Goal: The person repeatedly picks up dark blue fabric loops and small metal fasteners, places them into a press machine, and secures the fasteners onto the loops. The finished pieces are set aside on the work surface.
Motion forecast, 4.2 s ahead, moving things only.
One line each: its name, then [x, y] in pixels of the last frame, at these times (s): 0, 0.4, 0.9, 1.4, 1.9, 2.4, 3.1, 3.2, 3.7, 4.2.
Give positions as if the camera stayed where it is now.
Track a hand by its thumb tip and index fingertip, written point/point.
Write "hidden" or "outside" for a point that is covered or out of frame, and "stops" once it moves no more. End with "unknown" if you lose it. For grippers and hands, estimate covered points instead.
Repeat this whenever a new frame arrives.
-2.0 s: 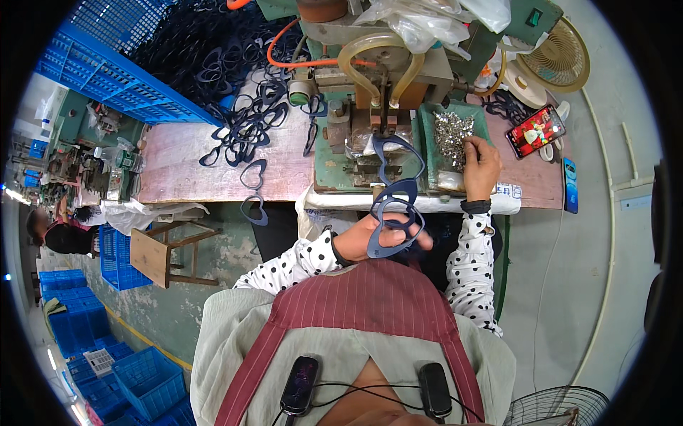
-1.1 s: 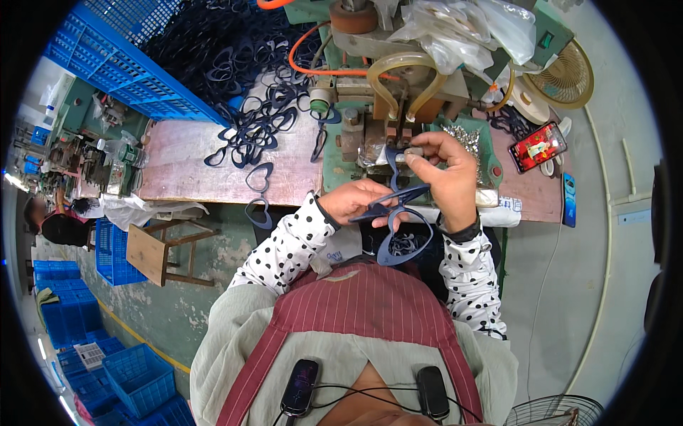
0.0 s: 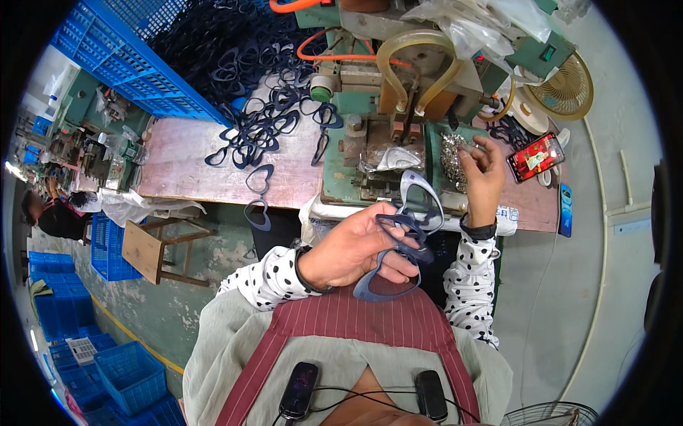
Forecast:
dark blue heart-shaped glasses frame: [406, 236] [424, 182] [426, 178] [420, 177] [420, 177] [420, 177] hidden hidden hidden hidden
dark blue heart-shaped glasses frame: [403, 234] [401, 208] [400, 211] [403, 210] [403, 210] [403, 210] hidden hidden hidden hidden
dark blue heart-shaped glasses frame: [258, 197] [258, 197] [258, 197] [260, 188] [284, 162] [338, 185] [304, 86] [315, 102] [405, 209] [411, 207]
left hand: [396, 223]/[404, 217] [396, 193]/[404, 193] [402, 192]/[408, 193] [265, 207]/[269, 191] [280, 171]/[275, 165] [339, 180]/[341, 174] [315, 99]/[328, 89] [330, 118]/[342, 106] [406, 224]/[423, 206] [365, 200]/[375, 188]
right hand: [462, 152]/[473, 138] [475, 155]/[486, 146] [466, 174]/[473, 167] [480, 155]/[482, 151] [468, 161]/[472, 154] [423, 153]/[420, 142] [401, 150]/[425, 124] [403, 149]/[428, 124] [478, 175]/[484, 167] [471, 164]/[472, 161]

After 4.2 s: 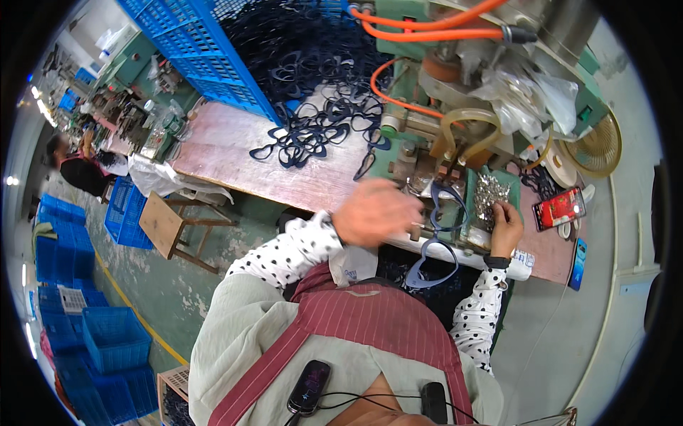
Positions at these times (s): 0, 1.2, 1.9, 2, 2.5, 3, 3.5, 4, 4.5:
dark blue heart-shaped glasses frame: hidden hidden hidden hidden hidden hidden [312, 126] [384, 191] [432, 236]
left hand: [399, 221]/[411, 211] [425, 234]/[443, 229] [430, 247]/[453, 244] [431, 246]/[453, 244] [410, 238]/[424, 233] [347, 131]/[354, 129] [316, 105]/[317, 111] [390, 184]/[399, 172] [433, 250]/[453, 237]
right hand: [497, 205]/[498, 202] [450, 192]/[460, 175] [501, 204]/[510, 197] [496, 208]/[506, 202] [497, 204]/[500, 202] [497, 204]/[500, 200] [483, 191]/[485, 183] [442, 183]/[462, 166] [501, 198]/[516, 190]

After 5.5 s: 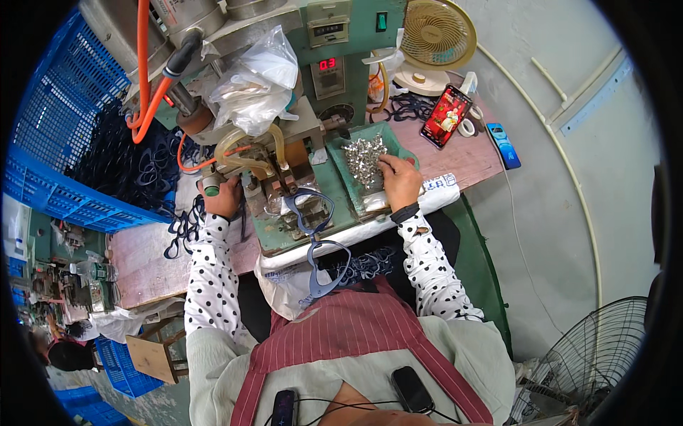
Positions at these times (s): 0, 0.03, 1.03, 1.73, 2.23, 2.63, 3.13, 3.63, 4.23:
dark blue heart-shaped glasses frame: hidden hidden hidden hidden hidden [228, 210] [234, 214] [288, 225] [216, 171]
left hand: [235, 189]/[233, 181] [238, 190]/[235, 184] [327, 249]/[333, 234] [325, 246]/[342, 232] [265, 231]/[238, 218] [226, 215]/[219, 211] [235, 215]/[235, 221] [276, 230]/[270, 217] [208, 184]/[216, 169]
right hand: [382, 163]/[384, 159] [381, 163]/[383, 160] [303, 187]/[313, 156] [376, 168]/[379, 155] [382, 161]/[386, 158] [384, 161]/[384, 155] [336, 177]/[330, 168] [303, 186]/[314, 156] [298, 185]/[315, 150]

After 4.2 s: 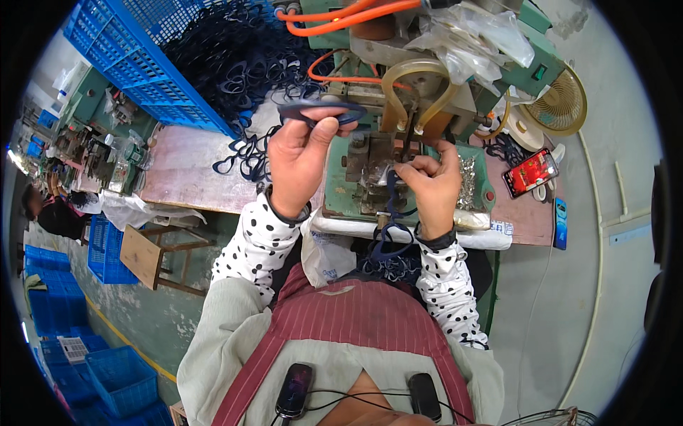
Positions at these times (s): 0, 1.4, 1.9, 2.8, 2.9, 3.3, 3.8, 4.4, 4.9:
dark blue heart-shaped glasses frame: [320, 112] [406, 223] [406, 223] hidden hidden hidden hidden hidden hidden
dark blue heart-shaped glasses frame: hidden hidden [273, 141] [367, 212] [399, 227] [404, 220] stops
dark blue heart-shaped glasses frame: hidden hidden hidden hidden hidden hidden hidden [291, 151] [376, 175]
left hand: [332, 120]/[343, 111] [289, 134]/[288, 130] [277, 144]/[276, 141] [370, 210]/[382, 199] [395, 234]/[410, 223] [399, 232]/[416, 216] [323, 185]/[335, 178] [296, 155]/[296, 150] [379, 215]/[397, 206]
right hand: [398, 165]/[424, 142] [470, 181]/[470, 179] [459, 177]/[459, 170] [400, 167]/[424, 144] [417, 163]/[438, 139] [463, 190]/[471, 183] [465, 180]/[467, 176] [465, 182]/[466, 175] [413, 175]/[428, 155]

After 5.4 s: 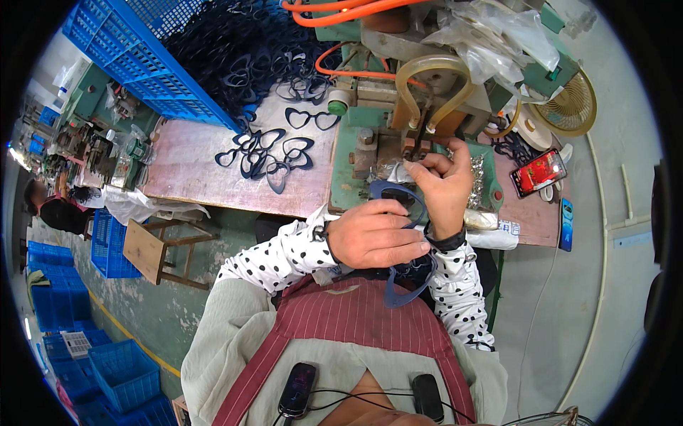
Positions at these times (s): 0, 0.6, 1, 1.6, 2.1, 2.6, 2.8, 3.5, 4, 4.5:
dark blue heart-shaped glasses frame: [403, 241] [407, 221] [408, 222] [408, 222] [408, 222] hidden hidden hidden hidden hidden
dark blue heart-shaped glasses frame: [285, 171] [285, 171] [285, 171] [286, 153] [339, 173] [387, 215] [411, 218] stops
dark blue heart-shaped glasses frame: hidden hidden hidden hidden hidden [231, 151] [231, 151] [231, 151] [245, 142] [294, 123]
left hand: [406, 254]/[423, 245] [403, 233]/[426, 228] [332, 186]/[344, 175] [289, 154]/[288, 149] [337, 173]/[344, 165] [385, 218]/[401, 209] [410, 235]/[426, 218] [379, 217]/[389, 201] [250, 133]/[242, 147] [296, 134]/[290, 130]
right hand: [410, 162]/[433, 140] [462, 188]/[472, 184] [472, 181]/[474, 179] [467, 181]/[469, 179] [433, 172]/[434, 162] [405, 161]/[429, 139] [465, 157]/[478, 143] [472, 178]/[476, 177] [473, 178]/[476, 174] [444, 169]/[443, 158]

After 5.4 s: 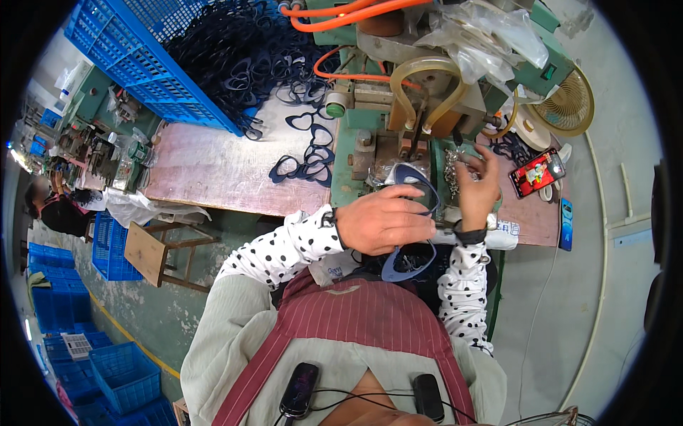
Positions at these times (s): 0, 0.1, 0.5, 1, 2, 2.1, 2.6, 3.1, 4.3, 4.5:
dark blue heart-shaped glasses frame: [410, 222] [408, 221] [406, 222] [421, 233] [421, 233] [421, 233] hidden hidden hidden hidden
dark blue heart-shaped glasses frame: hidden hidden hidden [307, 164] [413, 218] [409, 219] [412, 229] [413, 222] stops
dark blue heart-shaped glasses frame: hidden hidden hidden hidden [305, 169] [305, 169] [305, 169] [305, 169] [315, 154] [316, 151]
left hand: [408, 239]/[431, 231] [406, 236]/[430, 228] [405, 233]/[432, 229] [306, 167]/[307, 163] [410, 223]/[427, 209] [406, 227]/[426, 215] [408, 244]/[431, 235] [407, 235]/[432, 225] [316, 134]/[315, 134] [321, 135]/[324, 134]
right hand: [458, 164]/[475, 147] [474, 178]/[484, 169] [465, 183]/[470, 181] [472, 182]/[474, 178] [414, 176]/[429, 157] [413, 174]/[430, 156] [448, 162]/[466, 145] [464, 185]/[469, 183] [453, 170]/[453, 161] [423, 178]/[428, 161]

